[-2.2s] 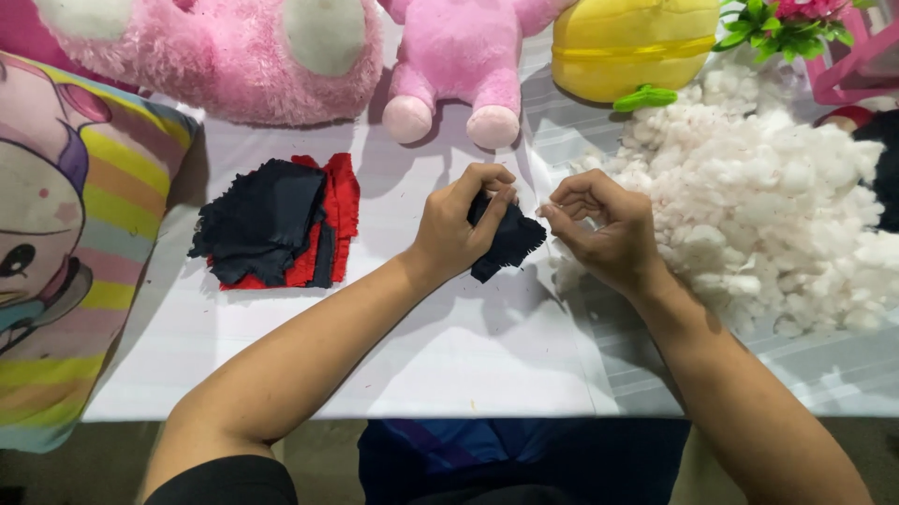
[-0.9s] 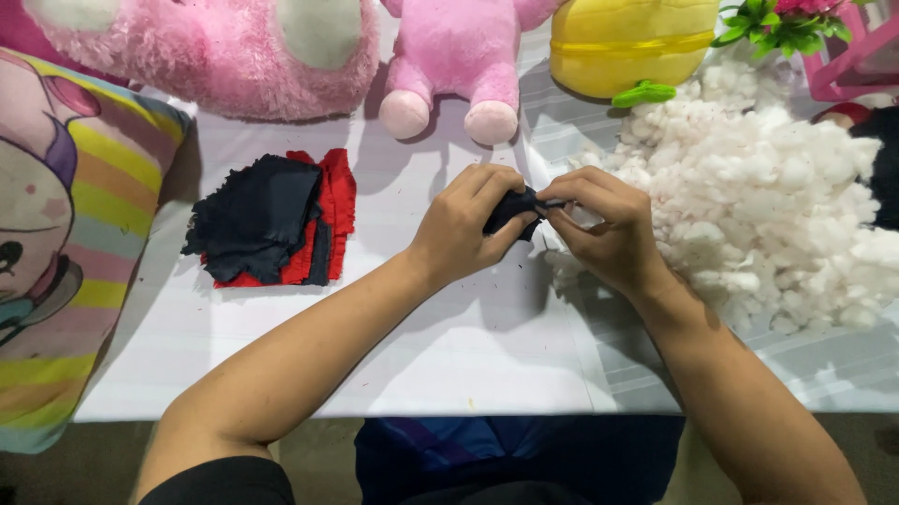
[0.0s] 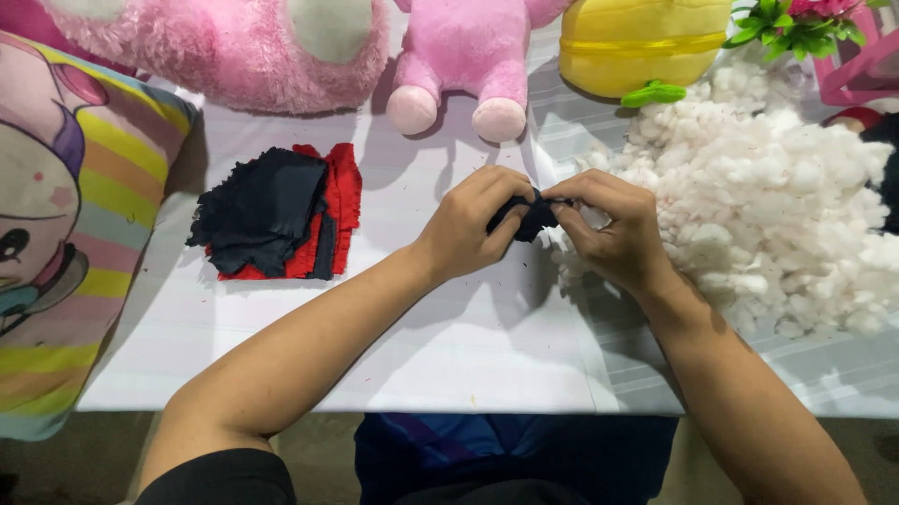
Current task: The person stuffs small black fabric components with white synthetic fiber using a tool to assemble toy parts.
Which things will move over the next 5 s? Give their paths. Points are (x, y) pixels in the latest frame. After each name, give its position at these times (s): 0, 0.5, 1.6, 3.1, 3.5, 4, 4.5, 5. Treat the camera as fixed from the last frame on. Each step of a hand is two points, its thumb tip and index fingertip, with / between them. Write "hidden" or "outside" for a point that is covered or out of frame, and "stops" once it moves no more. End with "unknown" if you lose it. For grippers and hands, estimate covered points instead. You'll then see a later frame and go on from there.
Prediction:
left hand: (526, 203)/(533, 198) (531, 207)/(535, 198) (532, 205)/(533, 207) (527, 223)/(527, 209) stops
right hand: (556, 197)/(542, 194) (555, 188)/(567, 185) (537, 214)/(541, 200) (551, 203)/(569, 190) (553, 193)/(577, 206) (562, 177)/(581, 198) (564, 188)/(561, 187) (543, 202)/(548, 182)

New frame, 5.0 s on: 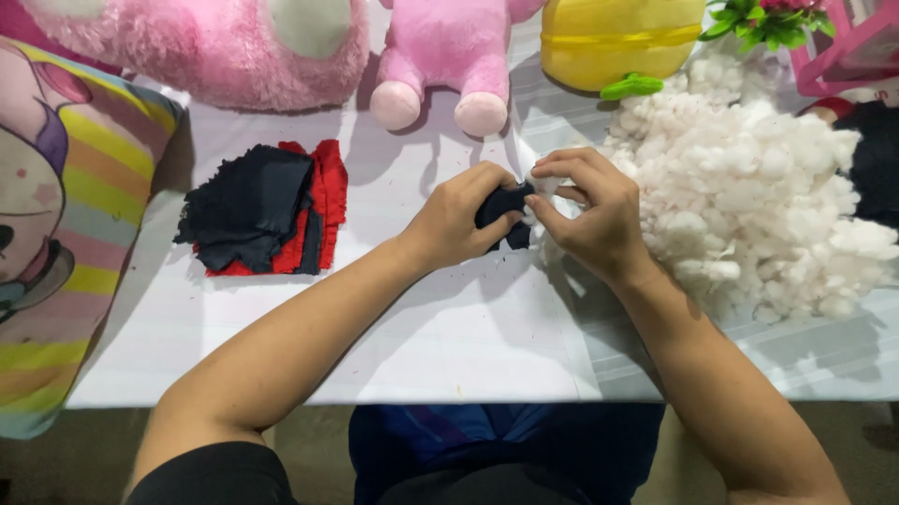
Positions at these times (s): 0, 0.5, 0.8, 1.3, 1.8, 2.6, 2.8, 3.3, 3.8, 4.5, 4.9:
right hand: (530, 192)/(534, 173) (547, 184)/(542, 169) (544, 182)/(550, 169) (542, 183)/(547, 172) (537, 180)/(540, 175) (543, 194)/(532, 191) (539, 193)/(534, 193) (547, 183)/(542, 181) (527, 203)/(528, 195) (537, 197)/(531, 196) (534, 209)/(526, 197)

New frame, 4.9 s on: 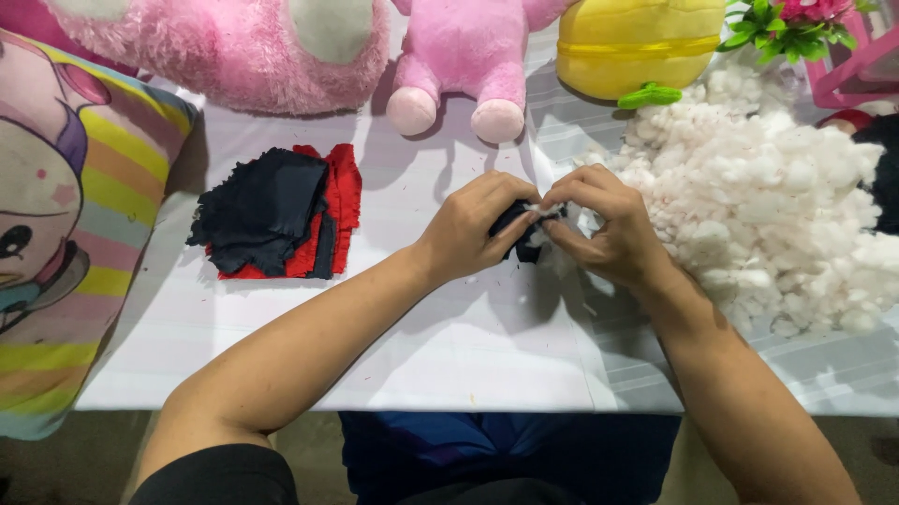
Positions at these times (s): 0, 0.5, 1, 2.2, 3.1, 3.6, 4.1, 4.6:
small tuft of white fiber: (553, 233) (554, 236) (549, 238) (558, 240) (559, 261) stops
left hand: (535, 208)/(540, 197) (538, 209)/(543, 203) (535, 209)/(540, 208) (531, 204)/(538, 204) (531, 205)/(539, 198) (536, 215)/(517, 214) (536, 218)/(530, 202) (540, 219)/(525, 210)
right hand: (546, 218)/(539, 206) (548, 219)/(544, 211) (557, 199)/(555, 197) (569, 200)/(562, 211) (540, 211)/(546, 200) (549, 205)/(551, 204) stops

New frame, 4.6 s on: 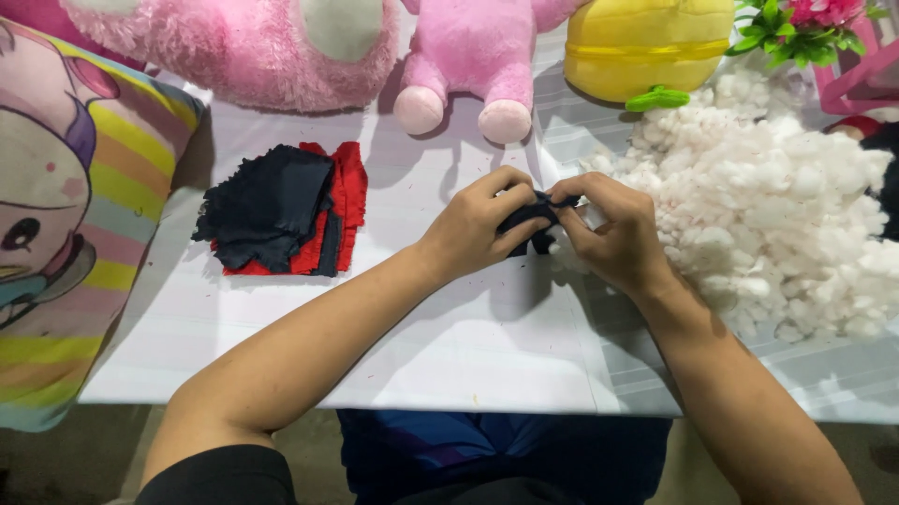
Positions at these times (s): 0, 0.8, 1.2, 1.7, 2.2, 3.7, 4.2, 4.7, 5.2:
left hand: (545, 219)/(531, 210) (523, 201)/(542, 182) (525, 202)/(541, 188) (525, 194)/(540, 182) (516, 192)/(537, 188) (519, 190)/(539, 181) (527, 193)/(540, 174) (541, 199)/(514, 214) (545, 205)/(508, 209)
right hand: (560, 202)/(553, 203) (539, 221)/(537, 204) (531, 235)/(537, 210) (536, 223)/(539, 201) (535, 233)/(533, 220) (532, 229)/(538, 226) (534, 230)/(535, 218) (531, 227)/(536, 217) (534, 223)/(543, 205)

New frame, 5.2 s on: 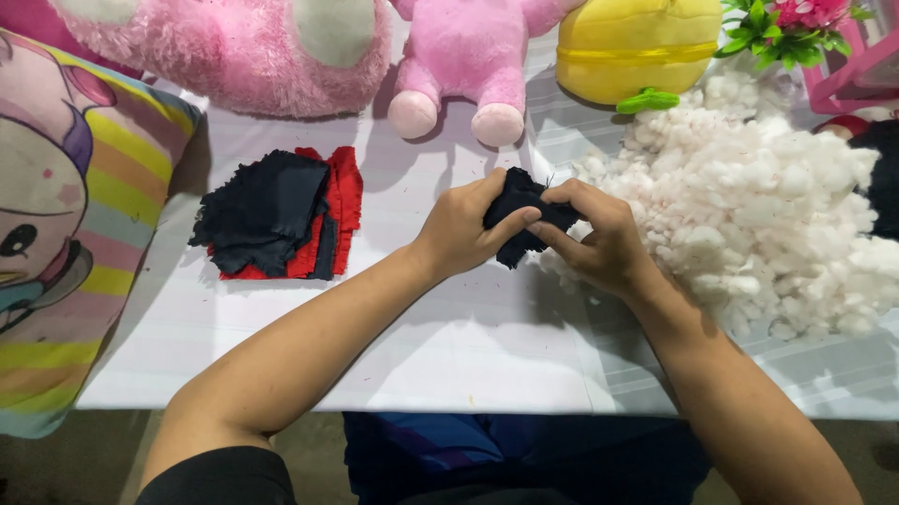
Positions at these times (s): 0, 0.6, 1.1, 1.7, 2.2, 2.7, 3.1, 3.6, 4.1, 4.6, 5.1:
small black fabric piece: (527, 216) (525, 221) (525, 216) (517, 187) (522, 194) (518, 210) (519, 207) (526, 208) (526, 209) (529, 202) (528, 199)
small tuft of white fiber: (559, 268) (559, 268) (559, 268) (559, 268) (556, 258) (552, 252) (559, 224) (562, 234) (562, 238) (568, 234) (566, 225)
left hand: (539, 204)/(502, 209) (537, 209)/(501, 215) (535, 203)/(520, 197) (498, 166)/(513, 154) (512, 177)/(513, 176) (520, 190)/(510, 187) (516, 183)/(520, 179) (523, 189)/(527, 184) (524, 193)/(519, 190) (526, 194)/(511, 190) (521, 188)/(511, 189)
right hand: (529, 223)/(537, 204) (528, 228)/(527, 220) (533, 217)/(534, 210) (525, 245)/(551, 235) (553, 268)/(537, 253) (539, 256)/(534, 255) (560, 197)/(545, 182) (536, 205)/(541, 192) (542, 200)/(537, 190) (549, 198)/(566, 194) (546, 217)/(550, 200)

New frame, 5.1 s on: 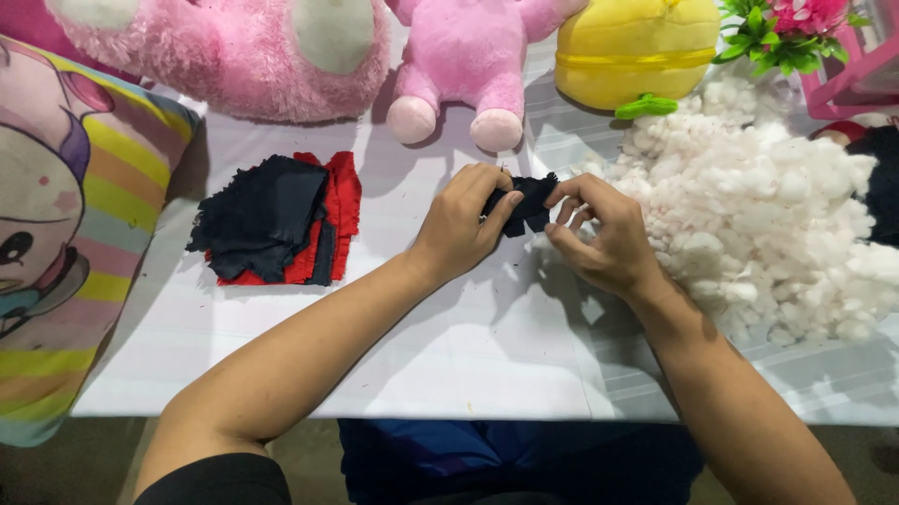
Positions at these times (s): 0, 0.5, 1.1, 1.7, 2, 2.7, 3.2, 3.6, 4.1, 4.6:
small black fabric piece: (527, 201) (532, 202) (524, 205) (528, 223) (529, 231) (527, 223) (537, 205) (524, 223) (536, 214) (539, 212)
small tuft of white fiber: (565, 227) (552, 227) (557, 245) (546, 265) stops
left hand: (520, 190)/(510, 191) (524, 203)/(528, 194) (531, 206)/(518, 152) (517, 195)/(522, 194) (511, 191)/(520, 196) (504, 174)/(498, 204) (471, 192)/(519, 153) (491, 194)/(539, 198) (529, 207)/(535, 198) (534, 211)/(530, 202)
right hand: (546, 219)/(549, 202) (547, 201)/(548, 171) (549, 201)/(549, 200) (530, 226)/(522, 211) (528, 226)/(526, 215) (536, 209)/(534, 205) (554, 193)/(557, 188) (535, 211)/(529, 205) (540, 213)/(545, 205) (541, 215)/(545, 208)

